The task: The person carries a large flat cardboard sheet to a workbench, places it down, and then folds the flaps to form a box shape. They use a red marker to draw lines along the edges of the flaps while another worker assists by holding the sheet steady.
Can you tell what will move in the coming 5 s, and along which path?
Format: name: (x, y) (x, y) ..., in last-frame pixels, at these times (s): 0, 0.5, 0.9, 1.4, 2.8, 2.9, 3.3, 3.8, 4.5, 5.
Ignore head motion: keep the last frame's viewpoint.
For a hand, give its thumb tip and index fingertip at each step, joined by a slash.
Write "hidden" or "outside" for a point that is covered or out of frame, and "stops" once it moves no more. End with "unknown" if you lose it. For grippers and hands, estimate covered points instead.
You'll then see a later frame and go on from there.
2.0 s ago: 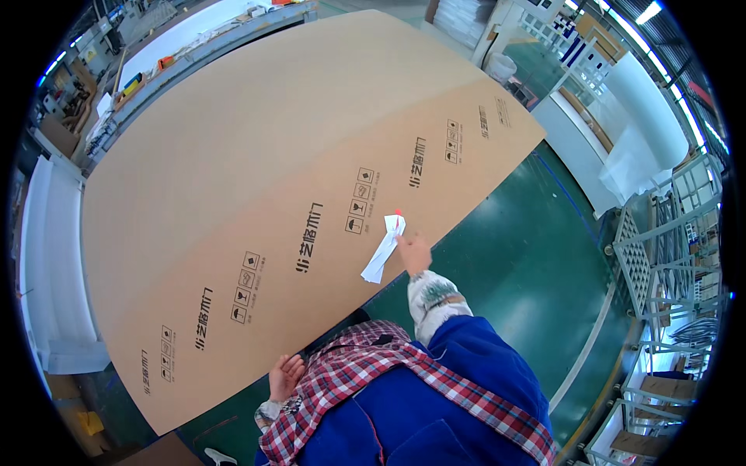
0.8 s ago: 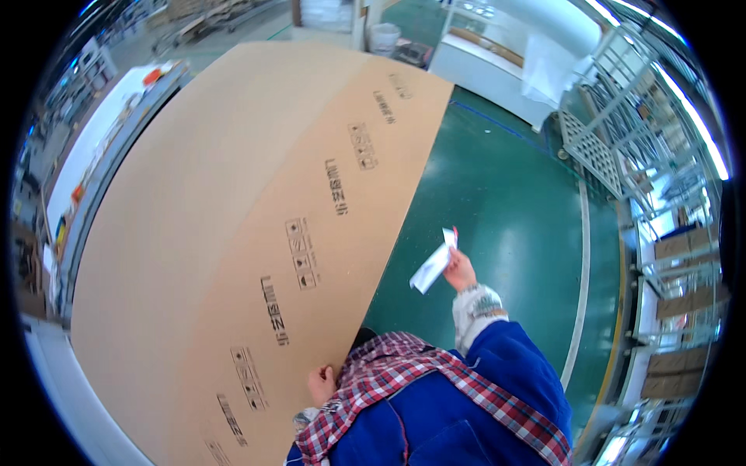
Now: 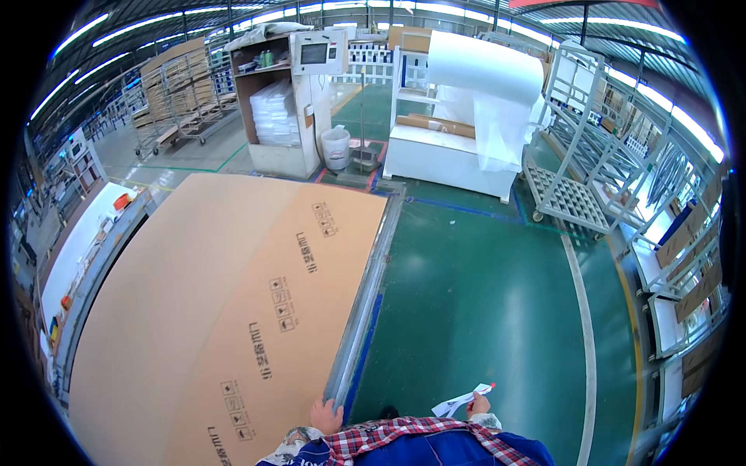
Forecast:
white paper strip with red tip: (463, 401) (483, 356) hidden hidden (366, 150) (357, 145) (345, 140) (333, 135) hidden hidden
left hand: (340, 409)/(332, 401) (352, 329)/(344, 321) (369, 269)/(362, 270) (373, 233)/(366, 233) (338, 206)/(338, 213) (342, 214)/(343, 221) (356, 185)/(358, 192) (365, 189)/(368, 196) (374, 200)/(377, 204) (336, 183)/(333, 188)
right hand: (475, 391)/(475, 397) (479, 354)/(481, 356) (478, 283)/(480, 286) (475, 219)/(476, 223) (375, 151)/(373, 153) (366, 145)/(365, 147) (343, 125)/(342, 125) (354, 160)/(358, 161) (326, 169)/(328, 170) (321, 185)/(320, 188)

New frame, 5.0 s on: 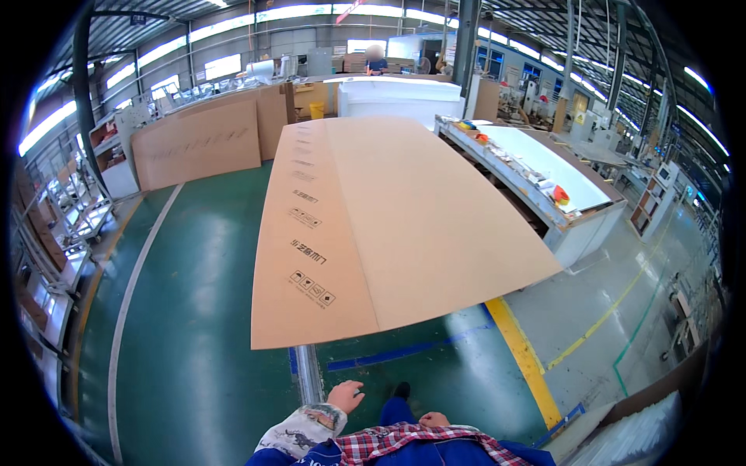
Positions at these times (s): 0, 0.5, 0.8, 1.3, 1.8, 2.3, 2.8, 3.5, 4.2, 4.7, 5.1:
large printed cardboard sheet: (385, 216) (389, 206) (389, 200) (367, 193) (324, 207) (349, 208) (388, 204) (433, 214) (450, 204) (446, 187) (468, 177)
left hand: (362, 396)/(361, 386) (369, 351)/(379, 331) (384, 333)/(382, 320) (225, 263)/(224, 265) (201, 356)/(194, 355) (283, 347)/(270, 352) unknown
right hand: (417, 421)/(421, 421) (436, 319)/(426, 326) (437, 324)/(435, 327) (448, 326)/(446, 331) (455, 326)/(450, 333) (457, 327)/(451, 335) (438, 331)/(431, 339) (467, 345)/(463, 353) (508, 354)/(506, 360) (517, 363)/(516, 367) (558, 343)/(556, 348)

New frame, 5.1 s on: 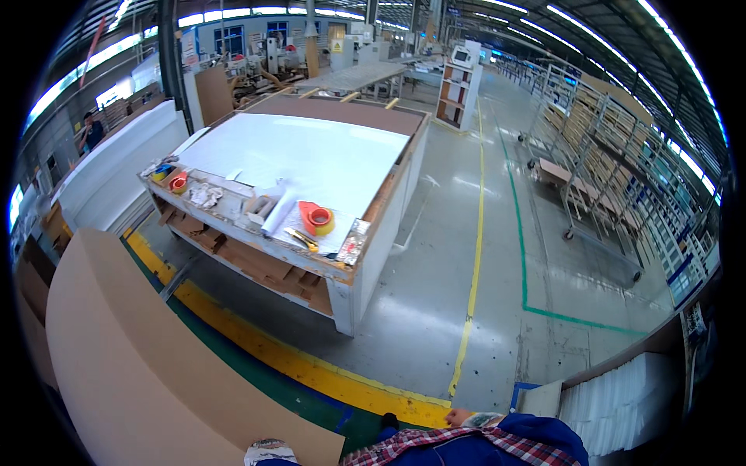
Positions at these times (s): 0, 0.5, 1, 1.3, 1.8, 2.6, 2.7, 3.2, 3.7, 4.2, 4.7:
large printed cardboard sheet: (140, 373) (195, 243) stops
printed white label sheet: hidden (275, 192) (275, 192) (275, 192) (275, 192) (275, 192) (275, 192) (258, 208) (323, 143) (342, 140) (323, 165)
left hand: (290, 423)/(277, 414) (326, 393)/(320, 392) (358, 283)/(357, 278) (361, 234)/(348, 228) (342, 239)/(326, 236) (352, 235)/(336, 233) (352, 233)/(337, 232) (277, 207)/(268, 207) (331, 160)/(331, 151) (352, 153)/(349, 143) (333, 169)/(332, 166)
right hand: (443, 419)/(445, 421) (445, 402)/(449, 405) (449, 322)/(448, 328) (436, 307)/(438, 312) (444, 242)/(445, 246) (381, 186)/(389, 193) (381, 186)/(391, 194) (399, 222)/(401, 225) (367, 157)/(367, 165) (360, 142)/(346, 143) (351, 146)/(341, 146)

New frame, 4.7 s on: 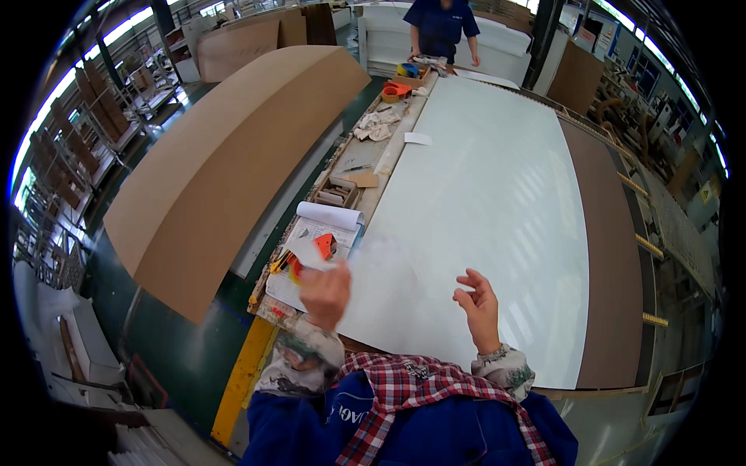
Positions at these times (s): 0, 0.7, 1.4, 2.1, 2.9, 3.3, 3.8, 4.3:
printed white label sheet: (332, 247) (337, 222) (337, 216) stops
left hand: (339, 267)/(339, 263) (332, 238)/(330, 234) (337, 302)/(329, 302) (333, 313)/(344, 315) (340, 323)/(353, 324) (344, 321)/(355, 320) (342, 311)/(349, 313) (345, 320)/(349, 316)
right hand: (457, 292)/(463, 274) (467, 342)/(464, 339) (509, 376)/(500, 378) (516, 368)/(508, 365) (525, 370)/(516, 368) (528, 371)/(519, 369) (535, 370)/(526, 367) (537, 373)/(542, 365)

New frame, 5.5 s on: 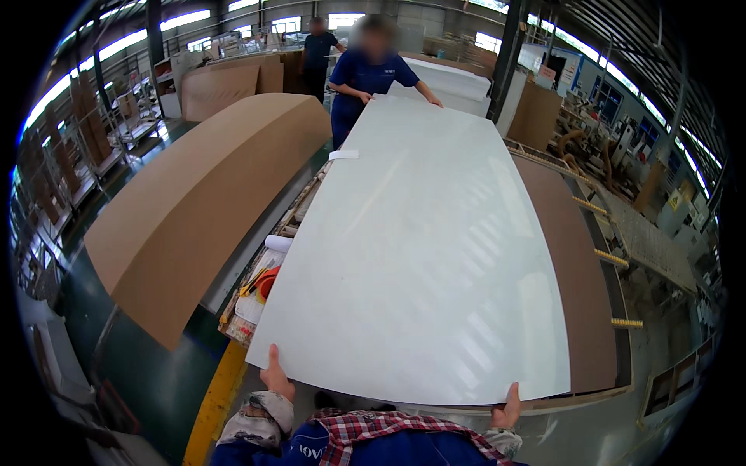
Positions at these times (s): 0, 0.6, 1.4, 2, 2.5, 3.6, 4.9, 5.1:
white and brown door panel: (420, 239) (415, 204) (405, 203) (271, 204) (230, 180) (191, 167) (144, 131) (95, 135)
left hand: (273, 346)/(276, 348) (306, 368)/(315, 366) (308, 364)/(313, 361) (189, 298)/(195, 302) (163, 253)/(169, 257) (155, 245)/(163, 252) (151, 241)/(155, 247) (130, 226)/(129, 237)
right hand: (520, 385)/(513, 379) (571, 321)/(567, 318) (570, 304)/(561, 302) (422, 328)/(421, 325) (289, 292)/(298, 293) (159, 247)/(171, 248) (98, 152)/(101, 147) (93, 151)/(97, 142)

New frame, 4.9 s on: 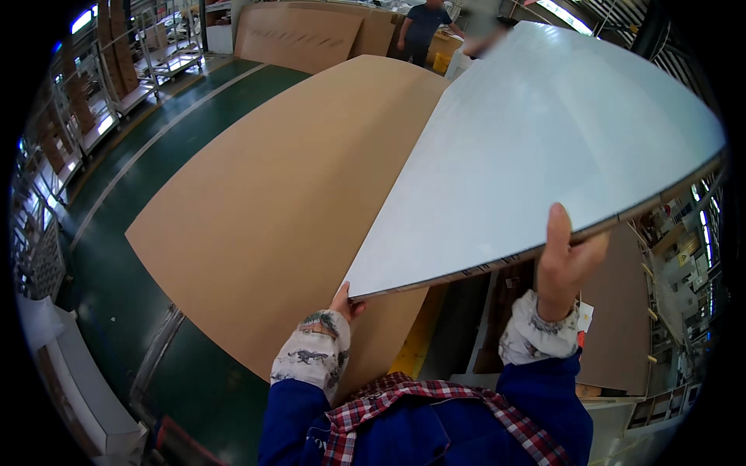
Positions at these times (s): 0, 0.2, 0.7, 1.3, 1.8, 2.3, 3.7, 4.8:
white and brown door panel: (525, 151) (527, 123) (421, 97) (348, 75) (306, 116) (317, 152) (327, 169) (340, 161)
left hand: (347, 282)/(356, 292) (339, 275)/(334, 294) (485, 21)/outside (253, 2)/(243, 1) (170, 118)/(172, 118) (194, 202)/(202, 207) (220, 285)/(221, 268) (333, 371)/(334, 357)
right hand: (559, 209)/(572, 203) (521, 176)/(548, 159) (363, 184)/(425, 117) (332, 254)/(306, 253) (299, 254)/(293, 251) (306, 281)/(304, 280) (283, 269)/(283, 280) outside

